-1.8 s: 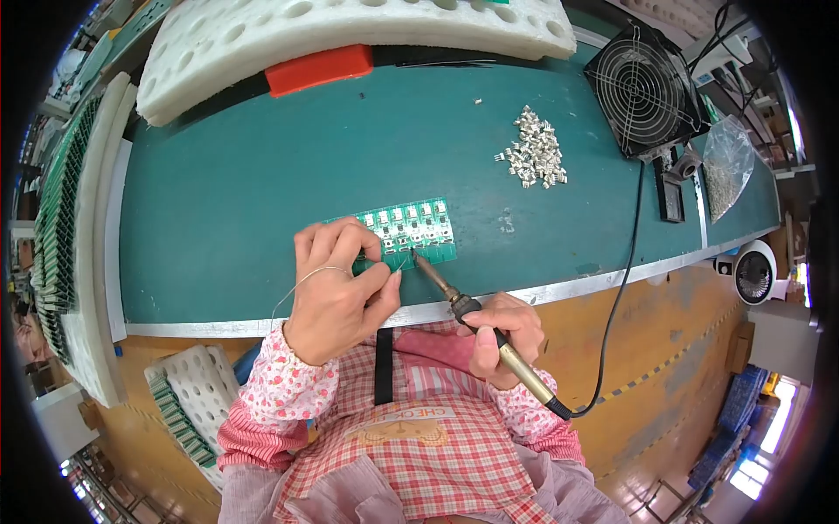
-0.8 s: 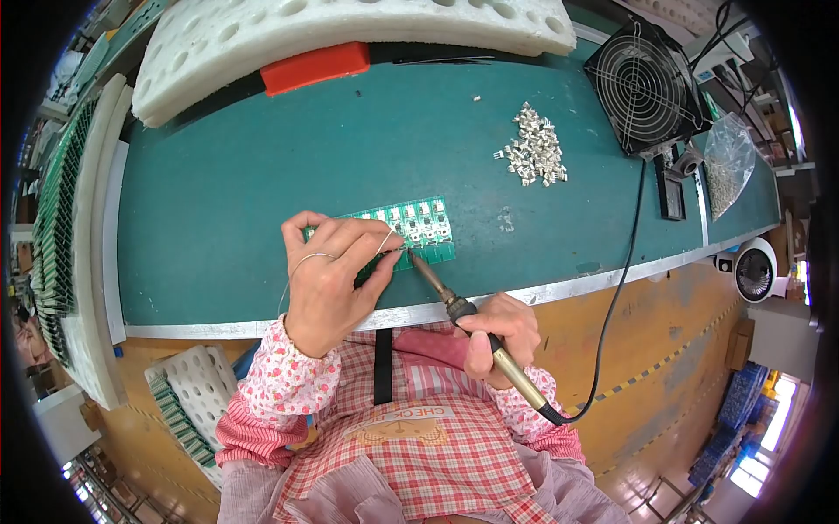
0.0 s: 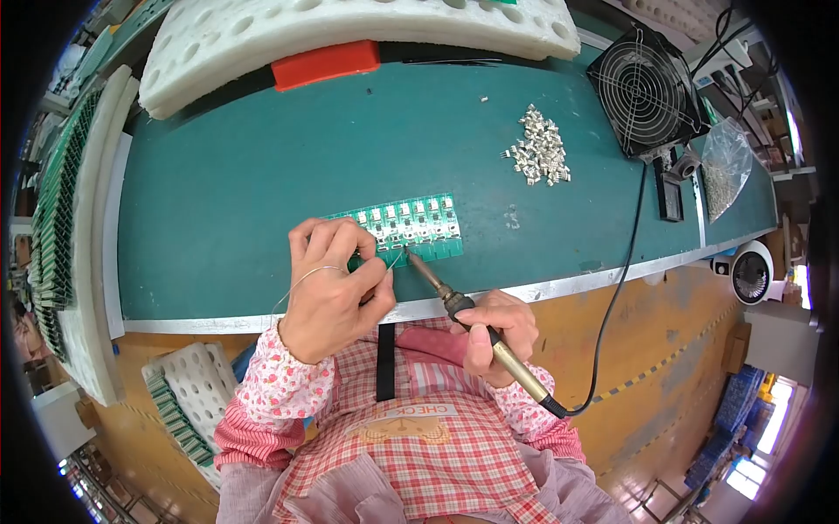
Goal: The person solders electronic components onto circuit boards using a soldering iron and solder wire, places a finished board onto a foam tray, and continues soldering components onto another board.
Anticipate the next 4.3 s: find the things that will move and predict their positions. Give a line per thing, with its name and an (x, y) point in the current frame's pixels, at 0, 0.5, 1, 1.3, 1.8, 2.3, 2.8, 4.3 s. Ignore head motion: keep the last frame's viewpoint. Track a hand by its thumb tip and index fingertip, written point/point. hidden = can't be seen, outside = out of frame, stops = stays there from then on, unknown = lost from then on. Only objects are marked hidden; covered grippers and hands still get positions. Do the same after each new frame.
soldering iron: (472, 318) (467, 316) (467, 318) (475, 329) (458, 320) (450, 317) (448, 319) (437, 318)
solder wire: (326, 267) (322, 258) (320, 249) (320, 249) (315, 270) (319, 262) (309, 255) (302, 262)
left hand: (377, 279)/(369, 280) (383, 258)/(380, 250) (386, 251)/(387, 239) (386, 254)/(387, 236) (363, 278)/(355, 280) (370, 269)/(366, 261) (369, 255)/(368, 248) (357, 262)/(352, 250)
right hand: (474, 324)/(469, 309) (465, 320)/(464, 309) (459, 321)/(462, 314) (471, 333)/(472, 324) (450, 325)/(451, 314) (440, 324)/(441, 314) (446, 325)/(444, 312) (428, 323)/(431, 314)

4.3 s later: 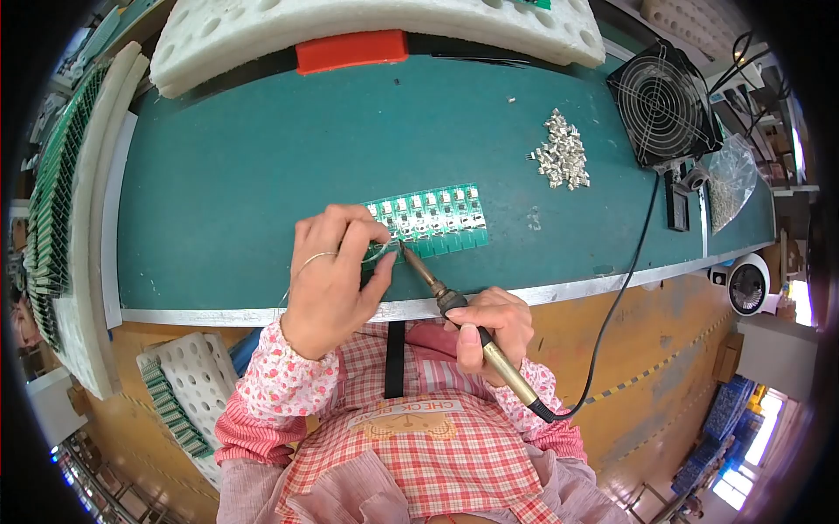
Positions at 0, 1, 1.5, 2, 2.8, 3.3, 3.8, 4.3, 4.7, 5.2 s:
soldering iron: (463, 316) (498, 311) (500, 310) (469, 306) (459, 309) (477, 313) (447, 284) (426, 291) (453, 284) (493, 291)
solder wire: (324, 254) (323, 251) (323, 264) (327, 258) (314, 248) (305, 258) (321, 326) (326, 308) (321, 308) (289, 296)
left hand: (381, 256)/(378, 244) (386, 244)/(379, 233) (366, 269)/(364, 260) (371, 260)/(368, 253) (371, 247)/(369, 230) (372, 250)/(366, 236) (383, 329)/(372, 319) (393, 328)/(377, 321) (366, 326)/(359, 313) (348, 304)/(325, 316)
right hand: (453, 321)/(457, 312) (497, 314)/(498, 304) (500, 309)/(498, 300) (461, 307)/(462, 300) (449, 316)/(451, 305) (475, 324)/(470, 309) (411, 318)/(419, 309) (392, 331)/(401, 315) (413, 321)/(431, 308) (455, 314)/(471, 303)

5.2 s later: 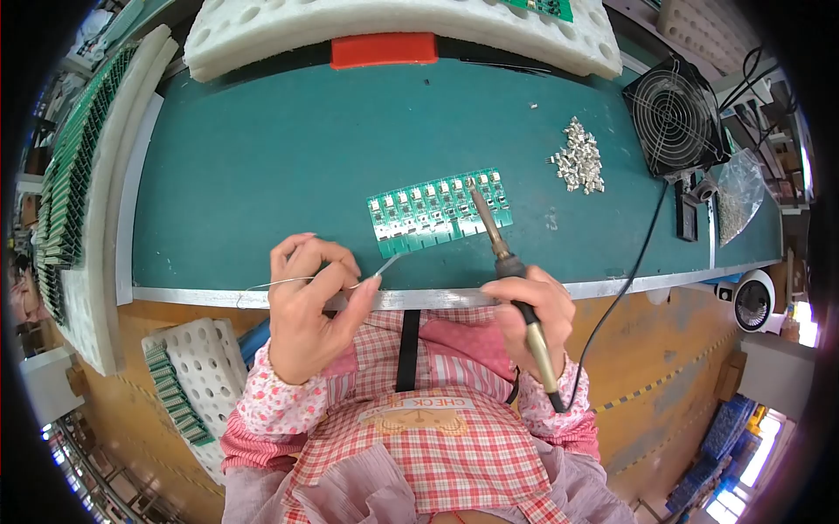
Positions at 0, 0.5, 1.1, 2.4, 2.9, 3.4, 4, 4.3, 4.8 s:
soldering iron: (515, 280) (479, 297) (472, 295) (463, 301) (453, 302) (449, 302) (482, 311) (528, 263) (524, 211)
solder wire: (315, 278) (318, 270) (317, 260) (307, 270) (316, 267) (315, 244) (314, 242) (314, 243) (293, 213)
left hand: (373, 289)/(350, 299) (378, 274)/(361, 291) (389, 255)/(380, 257) (361, 267)/(353, 276) (368, 264)/(359, 270) (371, 243)/(375, 231) (371, 241)/(373, 232) (375, 248)/(373, 233) (360, 233)/(357, 212)
right hand: (478, 302)/(494, 291) (464, 298)/(475, 293) (461, 290)/(468, 286) (456, 298)/(459, 291) (434, 303)/(444, 293) (438, 299)/(448, 293) (468, 317)/(473, 308) (503, 267)/(513, 247) (484, 249)/(527, 175)

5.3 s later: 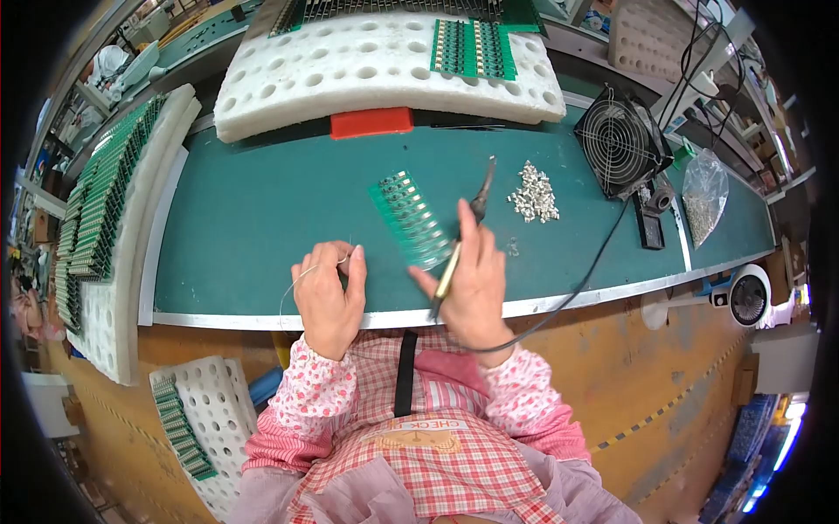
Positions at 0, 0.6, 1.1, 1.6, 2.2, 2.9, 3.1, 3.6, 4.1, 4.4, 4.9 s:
green circuit board panel: (410, 223) (395, 259) (384, 264) (403, 271) hidden hidden hidden hidden hidden hidden (362, 267)
soldering iron: (471, 223) (509, 269) (461, 284) (470, 314) (447, 327) hidden hidden hidden hidden hidden (540, 288)
solder wire: (311, 267) (324, 244) (333, 297) (318, 287) (322, 289) (326, 287) (328, 291) hidden hidden hidden (305, 296)
left hand: (360, 255)/(347, 261) (363, 290)/(376, 255) (404, 319)/(381, 309) (359, 290)/(358, 298) (348, 286)/(361, 292) (361, 280)/(368, 288) (360, 279)/(367, 288) (401, 253)/(404, 254) (393, 255)/(398, 258) (376, 278)/(379, 285) (354, 295)/(345, 308)
right hand: (434, 269)/(468, 205) (481, 283)/(493, 257) (443, 304)/(445, 304) (439, 284)/(453, 273) (412, 306)/(426, 289) (438, 294)/(451, 276) (430, 278)/(443, 261) (393, 268)/(409, 247) (398, 270)/(415, 247) (437, 270)/(452, 248) (532, 275)/(530, 259)

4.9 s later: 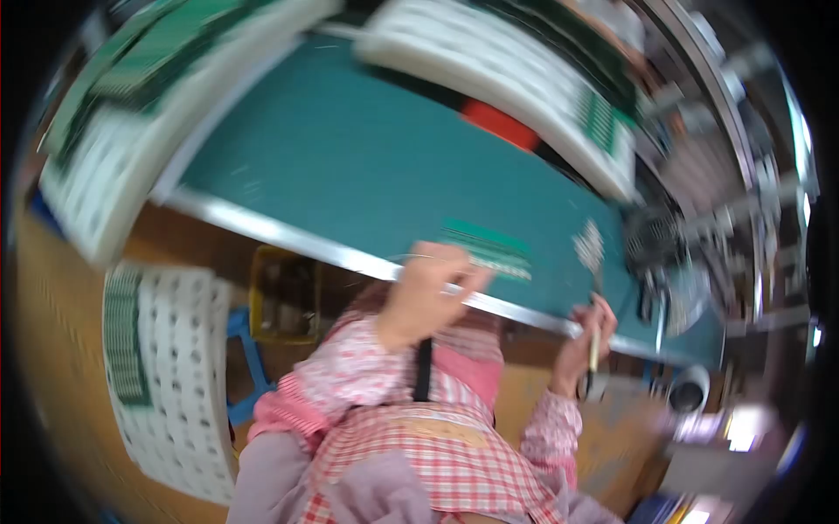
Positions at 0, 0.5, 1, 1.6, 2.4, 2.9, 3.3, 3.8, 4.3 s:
green circuit board panel: (482, 252) (522, 258) (527, 259) (529, 260) (525, 257) (525, 257) (522, 257) (521, 258) (513, 262)
soldering iron: (596, 321) (580, 313) (572, 306) (566, 310) (565, 314) (553, 312) (560, 317) (551, 312) (568, 320)
solder wire: (421, 255) (482, 259) (491, 245) (494, 248) (487, 238) (486, 240) (479, 232) (485, 238) (479, 242)
left hand: (483, 274)/(463, 283) (517, 278)/(510, 287) (518, 267)/(515, 273) (524, 268)/(522, 271) (517, 265)/(513, 265) (515, 264)/(511, 266) (509, 261)/(504, 262) (509, 265)/(509, 264) (502, 283)/(511, 260)
right hand: (597, 309)/(593, 298) (580, 310)/(579, 307) (568, 304)/(570, 302) (561, 309)/(567, 306) (560, 314)/(565, 309) (544, 311)/(554, 309) (553, 317)/(561, 314) (543, 312)/(552, 307) (560, 320)/(569, 316)

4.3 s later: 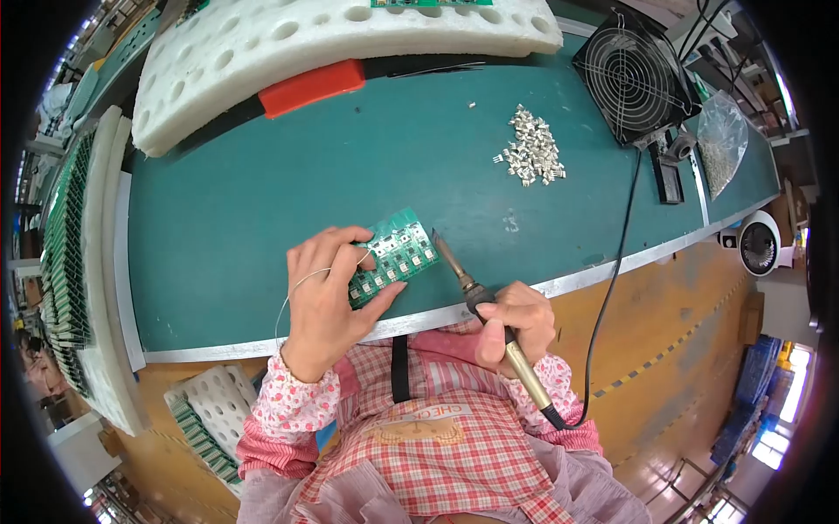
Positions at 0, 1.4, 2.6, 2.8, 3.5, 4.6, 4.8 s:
soldering iron: (488, 310) (449, 305) (436, 312) (451, 321) (422, 315) (431, 323) (425, 319)
solder wire: (315, 272) (294, 270) (290, 273) (279, 280) (290, 275) (278, 282) (287, 277)
left hand: (388, 286)/(365, 268) (352, 262)/(347, 270) (346, 265)/(339, 275) (333, 273)/(328, 283) (344, 270)/(337, 278) (331, 279)/(326, 285) (346, 274)/(333, 279)
right hand: (476, 314)/(483, 308) (441, 307)/(444, 301) (428, 313)/(432, 311) (441, 323)/(446, 317) (415, 318)/(416, 311) (424, 326)/(428, 320) (419, 323)/(421, 314)

